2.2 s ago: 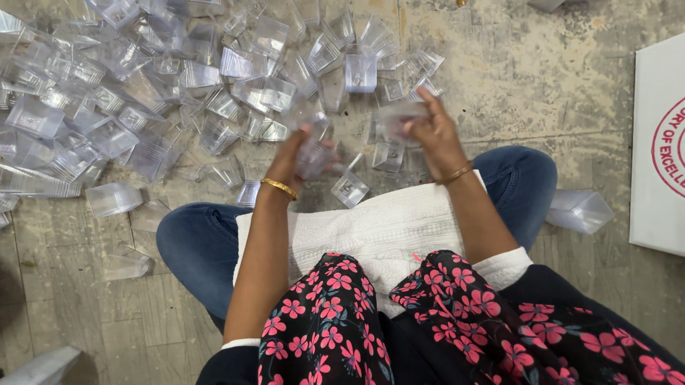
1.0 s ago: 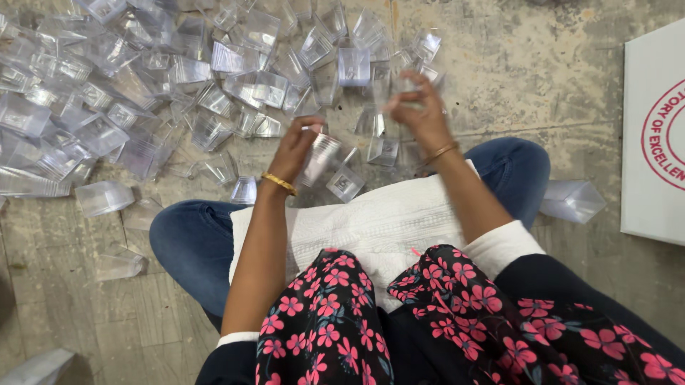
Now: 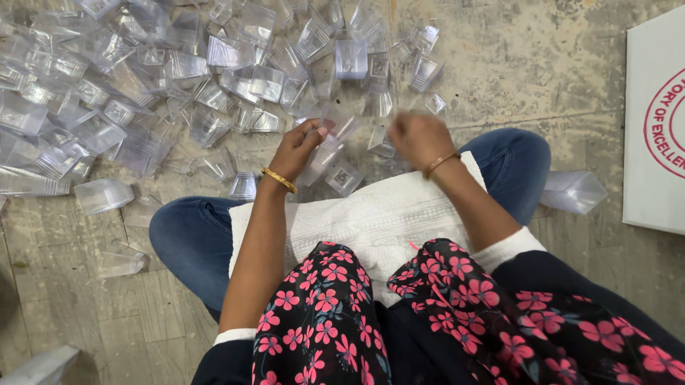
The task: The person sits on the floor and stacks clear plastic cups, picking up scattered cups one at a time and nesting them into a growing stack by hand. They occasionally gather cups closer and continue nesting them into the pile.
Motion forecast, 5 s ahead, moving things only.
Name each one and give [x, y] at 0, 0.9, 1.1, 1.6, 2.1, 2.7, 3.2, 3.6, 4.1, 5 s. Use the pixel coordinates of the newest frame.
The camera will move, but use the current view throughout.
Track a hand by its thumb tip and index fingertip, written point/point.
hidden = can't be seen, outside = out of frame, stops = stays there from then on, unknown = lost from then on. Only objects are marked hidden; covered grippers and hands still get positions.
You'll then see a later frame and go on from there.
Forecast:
stack of clear plastic cups: [323, 157] [325, 149] [327, 150] [325, 156] [330, 147] [312, 143] [319, 151] [329, 158] [323, 151] [339, 129]
bluish clear square cup: [351, 59] [351, 59] [351, 59] [351, 59] [351, 59] [351, 67] [377, 83] [348, 116] hidden hidden
clear plastic cup: [433, 105] [408, 100] [402, 98] [359, 112] [344, 124] hidden hidden hidden hidden hidden
clear plastic cup: hidden hidden hidden hidden hidden hidden [352, 78] [352, 78] [370, 83] hidden
left hand: [324, 131]/[331, 128] [324, 131]/[330, 134] [328, 132]/[332, 138] [330, 134]/[333, 141] [331, 128]/[335, 136] [302, 116]/[315, 112] [310, 119]/[323, 119] [323, 126]/[325, 103] [317, 122]/[317, 114] [311, 99]/[320, 83]
right hand: [382, 136]/[393, 134] [430, 103]/[436, 73] [406, 93]/[408, 69] [365, 113]/[371, 97] [359, 139]/[354, 131] [359, 90]/[354, 46] [383, 113]/[384, 64] [352, 130]/[341, 94] [390, 80]/[390, 71] [347, 167]/[342, 142]

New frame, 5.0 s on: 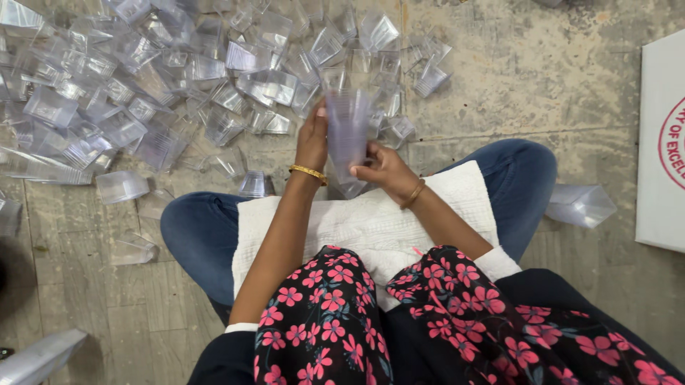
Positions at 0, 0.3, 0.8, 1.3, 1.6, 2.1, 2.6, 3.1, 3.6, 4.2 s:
stack of clear plastic cups: [347, 134] [346, 132] [337, 146] [351, 154] [400, 117] outside outside outside hidden hidden
left hand: [323, 104]/[332, 90] [307, 105]/[304, 87] [287, 119]/[320, 106] [310, 121]/[351, 116] [303, 113]/[328, 104] [288, 133]/[313, 130] [287, 135]/[313, 132] [277, 131]/[300, 122] [266, 127]/[276, 123] [293, 159]/[267, 127]
right hand: [355, 172]/[351, 148] [348, 173]/[364, 135] [340, 202]/[355, 136] [345, 218]/[356, 125] [391, 159]/[414, 106] outside outside [426, 68]/[426, 61] [415, 93]/[417, 89] [454, 101]/[457, 99]

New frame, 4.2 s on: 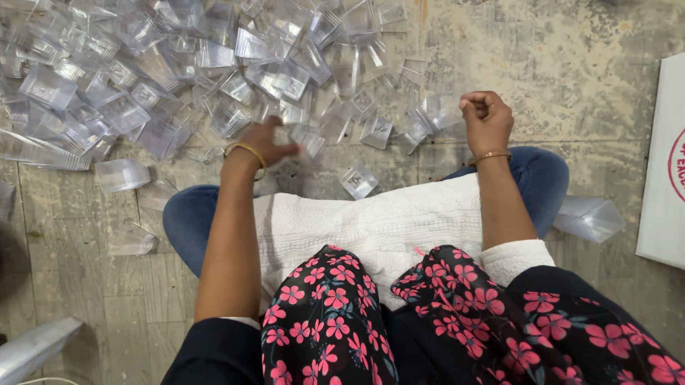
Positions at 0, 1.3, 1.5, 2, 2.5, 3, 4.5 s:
stack of clear plastic cups: [306, 140] [321, 145] [336, 152] [296, 137] [321, 141] [317, 145] [323, 156]
clear plastic cup: [443, 110] [365, 121] [344, 144] hidden hidden hidden hidden
clear plastic cup: hidden [318, 96] [318, 96] [320, 96] [345, 111] hidden hidden
left hand: [296, 151]/[271, 116] [308, 119]/[320, 117] [337, 135]/[342, 123] [276, 120]/[280, 118] [339, 137]/[327, 112] [306, 115]/[307, 116] [319, 130]/[323, 130]
right hand: [464, 101]/[466, 99] [375, 114]/[376, 109] [351, 133]/[351, 131] [326, 102]/[326, 86] [365, 109]/[367, 116] [372, 189]/[377, 188] [378, 97]/[373, 90]

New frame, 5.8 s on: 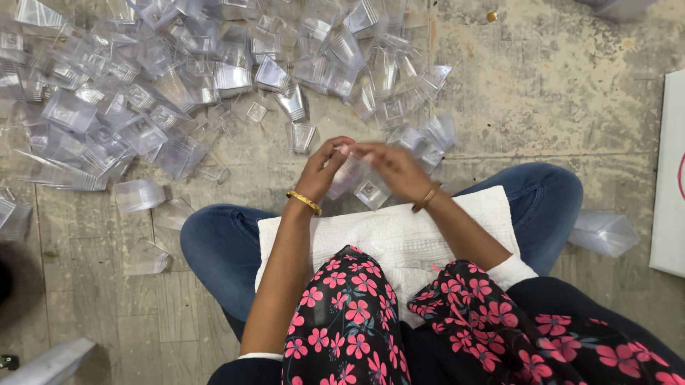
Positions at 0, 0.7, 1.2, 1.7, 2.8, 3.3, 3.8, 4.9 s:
stack of clear plastic cups: [345, 176] [344, 178] [328, 180] [327, 180] [340, 172] [343, 179] [338, 175] [337, 174]
clear plastic cup: [310, 72] [310, 72] [320, 79] [344, 107] [351, 139] [362, 141] hidden hidden
left hand: [345, 149]/[351, 142] [336, 149]/[341, 138] [313, 147]/[323, 149] [314, 143]/[324, 150] [345, 154]/[332, 141] [343, 150]/[341, 133] [332, 143]/[329, 131] [328, 140]/[328, 125]
right hand: [372, 157]/[362, 147] [366, 149]/[359, 147] [335, 110]/[320, 80] [348, 127]/[342, 106] [370, 141]/[367, 124] [379, 156]/[373, 146] [401, 119]/[387, 109] [360, 130]/[351, 144]

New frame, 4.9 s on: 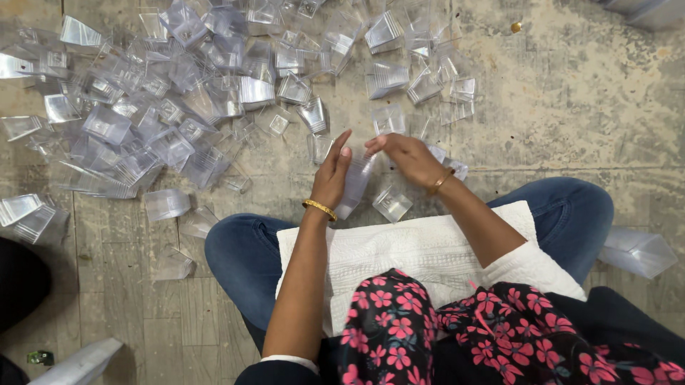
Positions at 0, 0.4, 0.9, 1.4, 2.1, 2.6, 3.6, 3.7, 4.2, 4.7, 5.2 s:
stack of clear plastic cups: [354, 183] [347, 177] [348, 181] [365, 185] [364, 187] [351, 165] [370, 177] [426, 144] [675, 7] [657, 7] [657, 7]
clear plastic cup: [387, 119] [387, 119] [395, 123] [377, 158] hidden hidden hidden hidden hidden hidden hidden
left hand: [346, 150]/[346, 134] [333, 146]/[339, 139] [338, 151]/[341, 142] [357, 154]/[366, 140] [347, 147]/[366, 138] [320, 137]/[332, 114] [310, 140]/[349, 130] [307, 141]/[335, 134] [310, 164]/[332, 167] [337, 160]/[350, 161] outside
right hand: [378, 140]/[369, 153] [413, 117]/[416, 109] [406, 108]/[406, 106] [383, 136]/[376, 138] [391, 146]/[381, 141] [358, 201]/[361, 169] [355, 222]/[366, 163] [401, 177]/[423, 136] [683, 4]/outside [480, 59]/[493, 44] [467, 84]/[471, 74]

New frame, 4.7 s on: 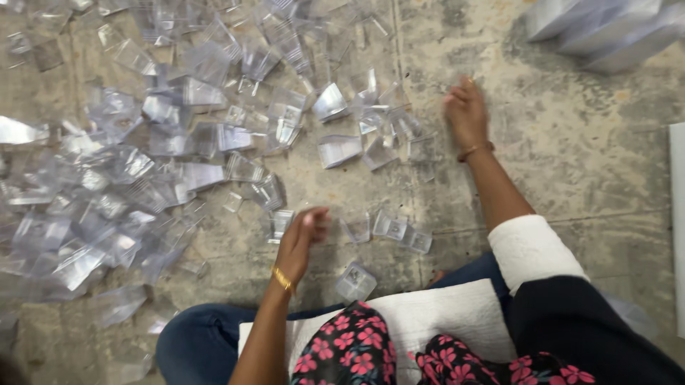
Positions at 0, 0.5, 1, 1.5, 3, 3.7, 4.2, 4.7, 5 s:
clear plastic cup: [391, 226] [391, 226] [391, 226] [391, 226] [391, 226] [391, 226] [391, 226] [379, 222] [373, 220]
left hand: [307, 214]/[322, 210] [221, 42]/[204, 26] [292, 139]/[279, 110] [313, 193]/[299, 171] [255, 199]/[234, 186] [219, 171]/[190, 164] [281, 189]/[257, 169] [269, 200]/[263, 187] [288, 195]/[286, 182]
right hand: [446, 93]/[457, 77] [435, 121]/[437, 110] [439, 116]/[449, 100] [442, 124]/[449, 111] [357, 250]/[351, 236] [454, 173]/[454, 161] [438, 173]/[439, 161] [375, 197]/[377, 193] [379, 212]/[380, 206]

